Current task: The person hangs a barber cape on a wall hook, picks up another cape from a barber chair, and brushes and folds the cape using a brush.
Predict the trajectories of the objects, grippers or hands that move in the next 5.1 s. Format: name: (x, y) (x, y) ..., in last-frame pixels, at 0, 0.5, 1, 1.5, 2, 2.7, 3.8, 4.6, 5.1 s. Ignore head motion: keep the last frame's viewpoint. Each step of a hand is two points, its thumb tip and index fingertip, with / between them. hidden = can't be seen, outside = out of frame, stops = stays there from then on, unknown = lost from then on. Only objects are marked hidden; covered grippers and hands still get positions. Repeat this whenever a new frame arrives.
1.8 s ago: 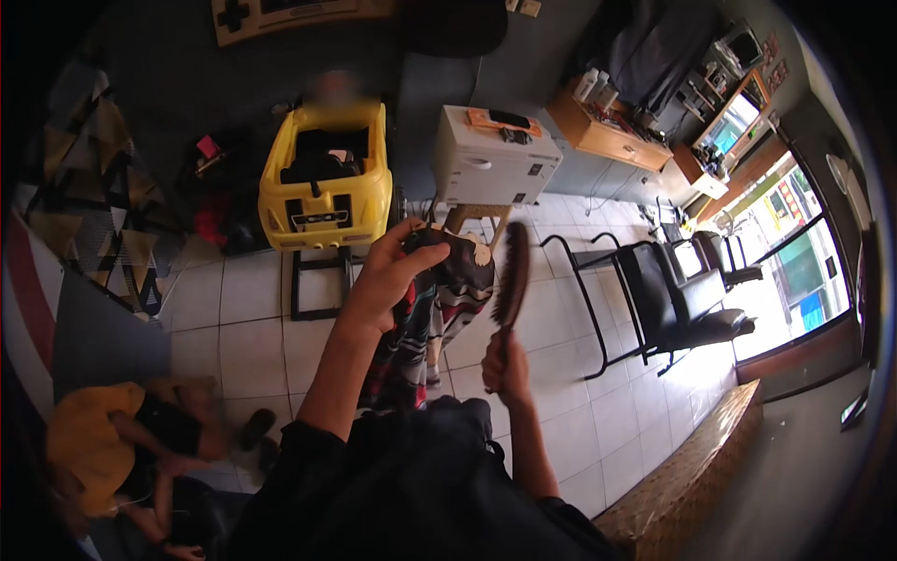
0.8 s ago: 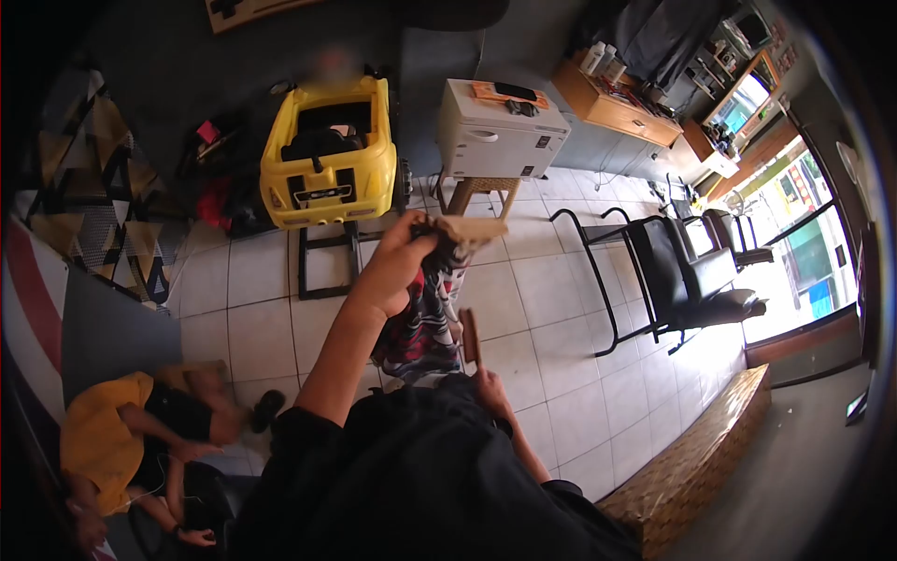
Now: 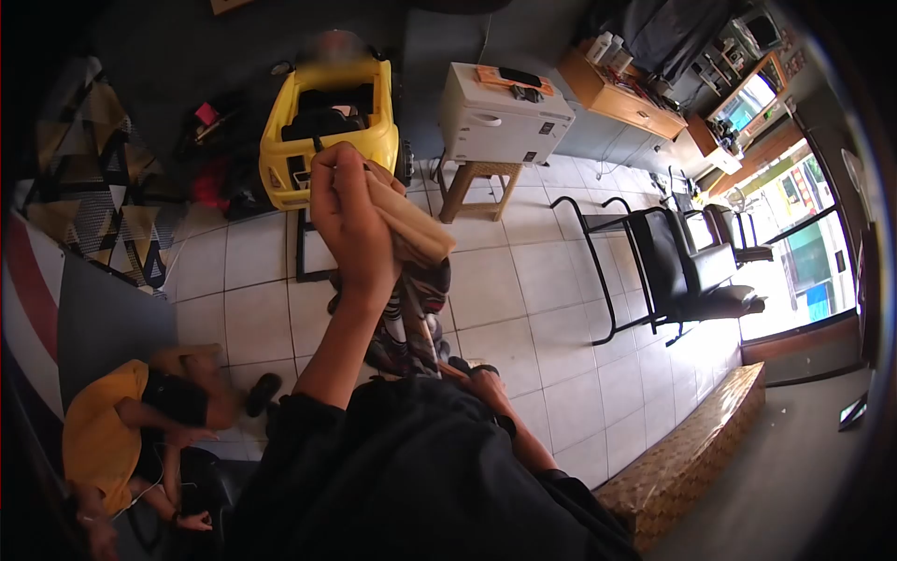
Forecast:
patterned barber cape: (413, 295) (445, 298) (420, 302) (398, 298) (446, 306) (446, 292) (424, 307) (412, 329) (428, 306)
wooden hand brush: (451, 370) (469, 241) (465, 295) (464, 353) (507, 253) (500, 268) (440, 338) (441, 366) (457, 336)
left hand: (342, 152)/(363, 159) (423, 161)/(442, 205) (382, 132)/(417, 184) (313, 141)/(342, 184) (453, 122)/(468, 147) (507, 170)/(511, 243) (350, 123)/(384, 236) (367, 171)/(398, 257) (480, 143)/(475, 196)
right hand: (465, 375)/(474, 382) (466, 314)/(444, 338) (486, 325)/(483, 346) (463, 359)/(473, 364) (500, 302)/(477, 323) (515, 288)/(498, 309) (457, 353)/(467, 362) (448, 373)/(458, 378) (428, 332)/(425, 339)

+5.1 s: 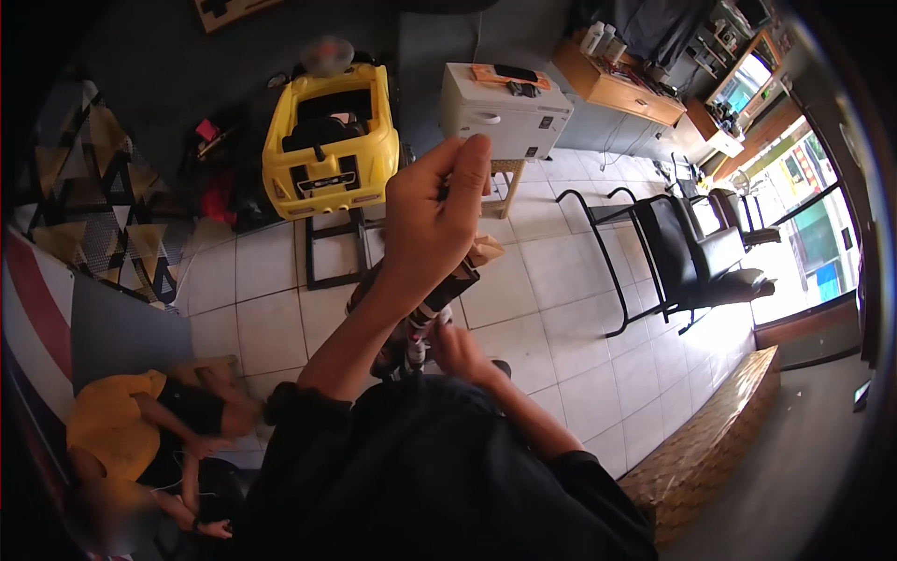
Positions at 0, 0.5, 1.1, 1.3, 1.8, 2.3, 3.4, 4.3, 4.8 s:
patterned barber cape: (432, 306) (435, 291) (445, 285) (451, 314) (424, 292) (419, 331) (448, 298) (489, 246) (516, 266)
wooden hand brush: (468, 335) (485, 294) (477, 354) (513, 248) (485, 269) (450, 295) (478, 364) (443, 314) (408, 263)
left hand: (472, 142)/(472, 194) (499, 181)/(463, 158) (456, 150)/(435, 126) (482, 202)/(478, 152) (438, 165)/(412, 119) (466, 169)/(473, 144) (449, 161)/(462, 147) (436, 101)/(444, 95) (526, 137)/(527, 132)
right hand: (438, 333)/(435, 340) (494, 315)/(489, 335) (486, 369)/(489, 366) (521, 291)/(507, 313) (472, 369)/(470, 355) (457, 316)/(445, 339) (491, 376)/(498, 380) (483, 320)/(489, 314) (462, 336)/(467, 321)

